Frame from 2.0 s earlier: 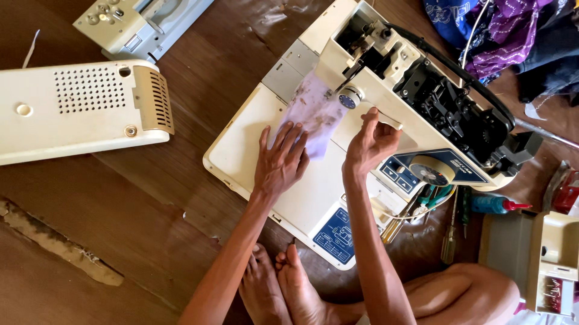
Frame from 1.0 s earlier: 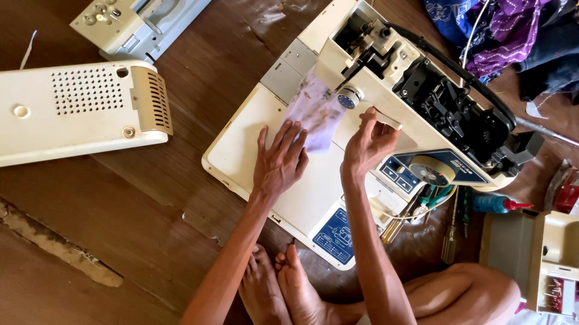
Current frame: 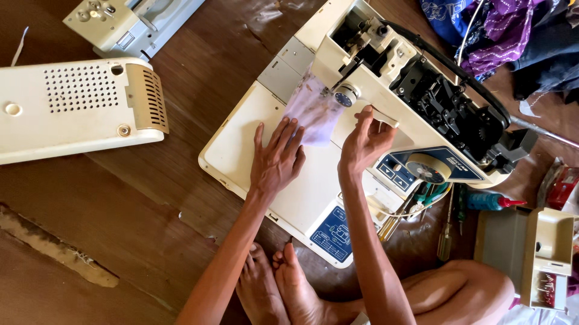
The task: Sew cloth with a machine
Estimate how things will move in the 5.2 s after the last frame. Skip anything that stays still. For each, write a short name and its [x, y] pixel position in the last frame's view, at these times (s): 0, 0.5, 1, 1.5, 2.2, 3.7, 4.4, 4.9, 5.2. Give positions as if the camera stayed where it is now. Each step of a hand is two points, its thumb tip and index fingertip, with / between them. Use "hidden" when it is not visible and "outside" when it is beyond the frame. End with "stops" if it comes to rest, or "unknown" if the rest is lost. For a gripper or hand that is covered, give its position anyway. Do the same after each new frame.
stained lavender cloth scrap: [310, 110] [311, 109] [313, 109] [314, 109] [313, 108] [319, 135] [330, 138] stops
left hand: [299, 147]/[303, 129] [298, 147]/[302, 130] [299, 147]/[302, 129] [298, 147]/[302, 126] [298, 148]/[303, 127] [327, 170]/[325, 149] [379, 186]/[408, 157] [425, 182]/[462, 151] [445, 169]/[464, 149]
right hand: [372, 110]/[374, 118] [371, 111]/[374, 119] [371, 111]/[376, 118] [346, 109]/[364, 111] [345, 102]/[359, 105] [369, 179]/[380, 176] [453, 172]/[465, 169] [438, 173]/[451, 173] [439, 177]/[444, 177]

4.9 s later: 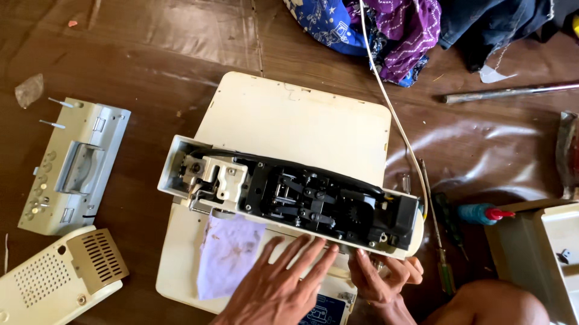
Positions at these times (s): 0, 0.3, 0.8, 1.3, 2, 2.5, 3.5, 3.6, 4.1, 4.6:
left hand: [317, 289]/[334, 248] [328, 271]/[339, 243] [336, 269]/[338, 239] [335, 288]/[338, 242] [334, 284]/[338, 240] [335, 283]/[335, 240] [329, 307]/[337, 258] [329, 307]/[337, 257] [331, 304]/[340, 255] [330, 303]/[342, 257]
right hand: [354, 248]/[358, 252] [356, 253]/[356, 256] [360, 258]/[358, 259] [360, 246]/[359, 251] [354, 250]/[360, 253] [355, 252]/[360, 255] [362, 261]/[365, 257] [362, 263]/[366, 259] stops

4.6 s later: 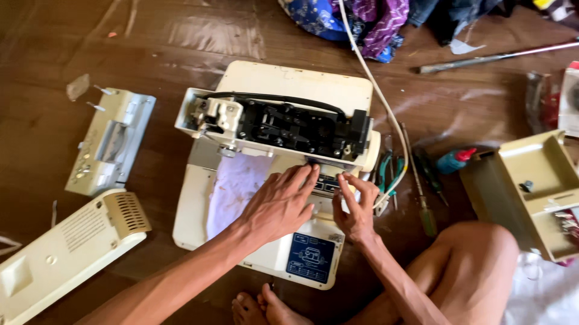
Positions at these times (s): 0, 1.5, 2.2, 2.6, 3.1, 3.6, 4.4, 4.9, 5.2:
stained lavender cloth scrap: [235, 192] [235, 192] [235, 192] [235, 192] [235, 192] [235, 192] [221, 192] stops
left hand: [309, 205]/[318, 170] [309, 205]/[315, 171] [309, 206]/[314, 172] [308, 206]/[314, 172] [307, 206]/[312, 172] [296, 216]/[311, 175] [233, 217]/[221, 200] stops
right hand: [340, 190]/[338, 175] [372, 162]/[375, 132] [373, 160]/[373, 130] [369, 170]/[375, 131] [367, 176]/[381, 136] [366, 174]/[377, 148] [238, 209]/[237, 189] [240, 208]/[237, 192] [243, 204]/[238, 190]

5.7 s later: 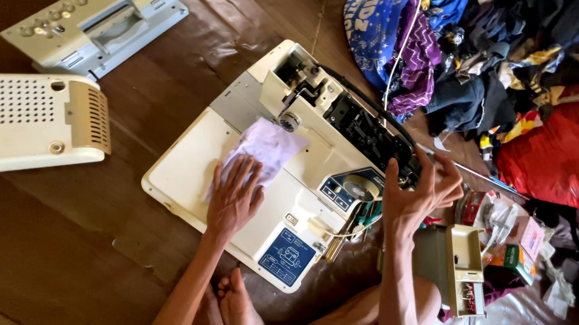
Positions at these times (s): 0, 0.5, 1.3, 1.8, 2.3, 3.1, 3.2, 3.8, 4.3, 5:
right hand: [397, 162]/[415, 151] [392, 158]/[417, 153] [392, 153]/[416, 157] [392, 151]/[417, 158] [392, 152]/[417, 156] [393, 155]/[414, 158] [391, 151]/[415, 158] [389, 151]/[414, 157] [390, 152]/[415, 158] [305, 190]/[303, 184]

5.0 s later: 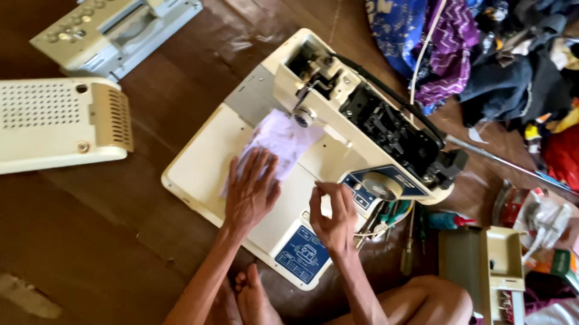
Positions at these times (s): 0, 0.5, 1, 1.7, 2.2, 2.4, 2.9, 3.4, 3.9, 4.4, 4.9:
stained lavender cloth scrap: [274, 151] [264, 138] [259, 134] [258, 131] [261, 130] [262, 130] [263, 129] [266, 127] [266, 129] [269, 126] [272, 123]
left hand: [279, 180]/[277, 158] [281, 161]/[277, 135] [267, 162]/[270, 146] [262, 161]/[266, 146] [264, 162]/[267, 146] stops
right hand: [318, 188]/[315, 182] [320, 140]/[319, 137] [299, 135]/[327, 125] [303, 134]/[308, 129] [279, 145]/[279, 145] [279, 146]/[279, 145] [280, 145]/[279, 143] [286, 149]/[285, 144] [325, 195]/[339, 185] [324, 196]/[341, 187] [315, 193]/[334, 183]

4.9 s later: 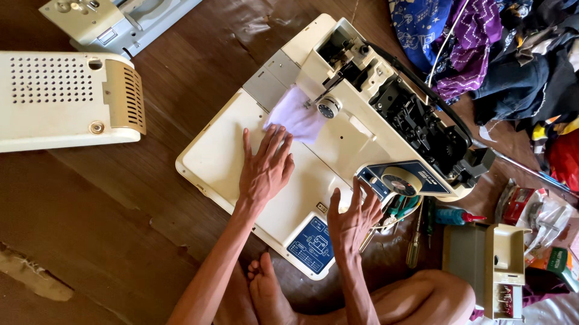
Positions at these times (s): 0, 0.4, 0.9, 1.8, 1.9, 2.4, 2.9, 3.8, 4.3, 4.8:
stained lavender cloth scrap: [296, 115] [297, 113] [295, 112] [297, 111] [297, 112] [290, 131] [285, 139] [297, 135] stops
left hand: [289, 153]/[291, 136] [292, 156]/[292, 134] [296, 158]/[294, 132] [295, 160]/[294, 131] [296, 160]/[295, 131] [290, 161]/[284, 141] [291, 167]/[291, 150] stops
right hand: [336, 189]/[354, 179] [322, 179]/[335, 166] [325, 121]/[341, 120] [354, 125]/[344, 110] [357, 129]/[348, 112] [347, 124]/[364, 116] [334, 119]/[336, 117] [426, 188]/[385, 180] [418, 181]/[385, 182] [327, 157]/[332, 152]

